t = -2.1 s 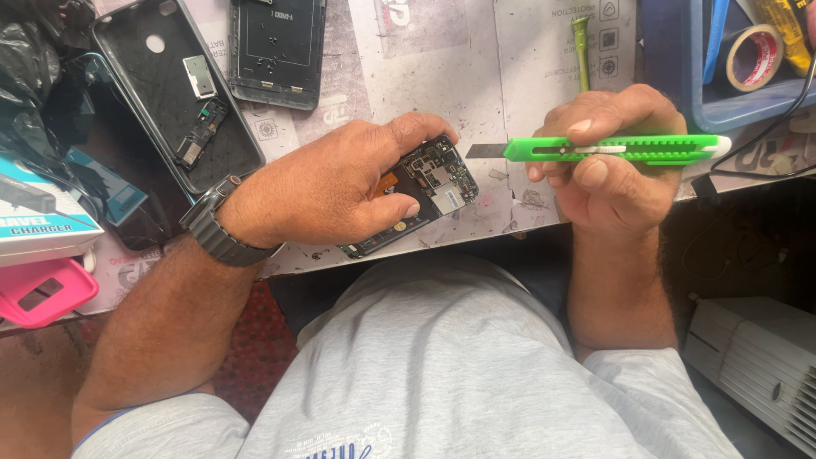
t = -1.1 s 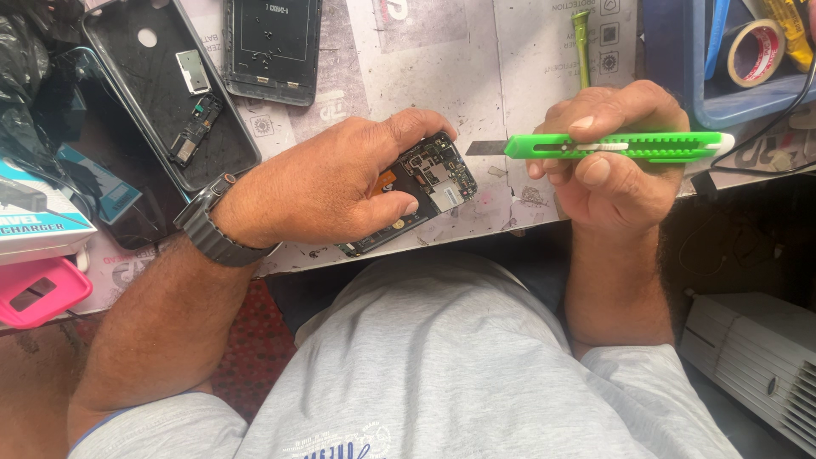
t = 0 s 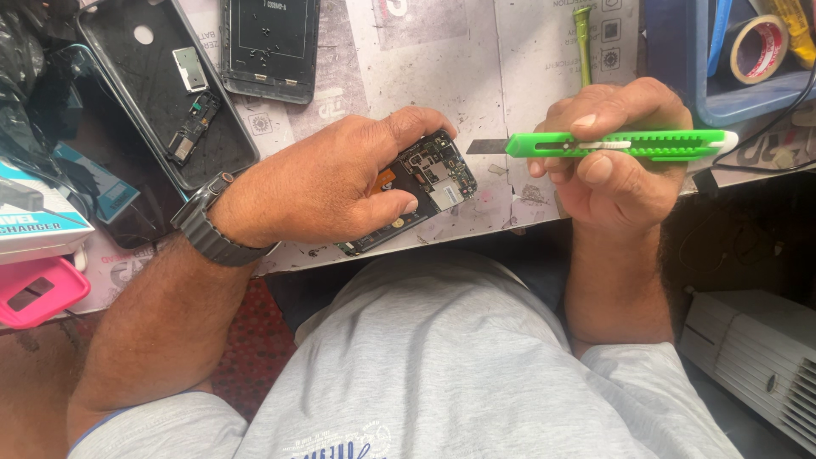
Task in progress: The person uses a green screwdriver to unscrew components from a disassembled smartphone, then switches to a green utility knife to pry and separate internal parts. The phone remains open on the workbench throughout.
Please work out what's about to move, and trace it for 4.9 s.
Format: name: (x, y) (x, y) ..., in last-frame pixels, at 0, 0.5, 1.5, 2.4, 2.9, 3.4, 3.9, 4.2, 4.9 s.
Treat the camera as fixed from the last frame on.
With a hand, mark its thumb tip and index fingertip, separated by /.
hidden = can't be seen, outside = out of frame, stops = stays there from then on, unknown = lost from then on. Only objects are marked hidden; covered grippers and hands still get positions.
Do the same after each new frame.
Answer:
right hand: (595, 159)/(592, 129) (593, 160)/(590, 130) (591, 159)/(583, 128) (588, 162)/(582, 132) (584, 162)/(580, 131) (578, 169)/(572, 129) (599, 150)/(584, 122) (595, 145)/(579, 117) (592, 145)/(577, 117)

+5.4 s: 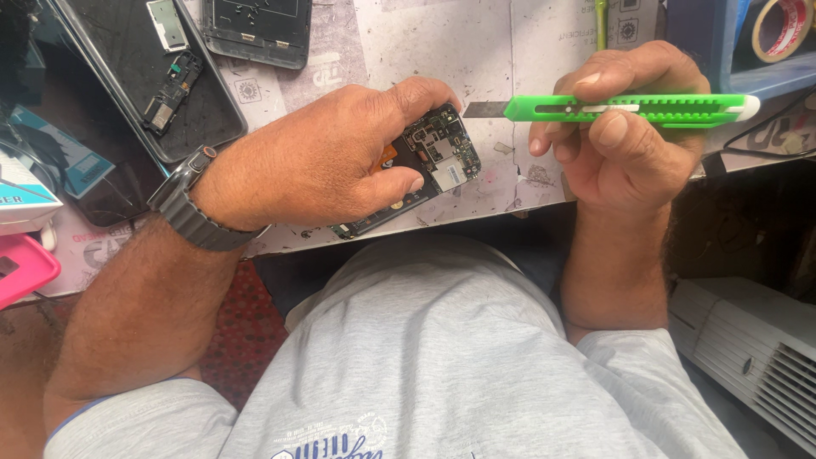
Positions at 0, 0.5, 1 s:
green utility knife: (621, 108) (638, 115) (629, 172)
right hand: (612, 120)/(598, 85) (631, 127)/(617, 91) (573, 160)/(582, 138)

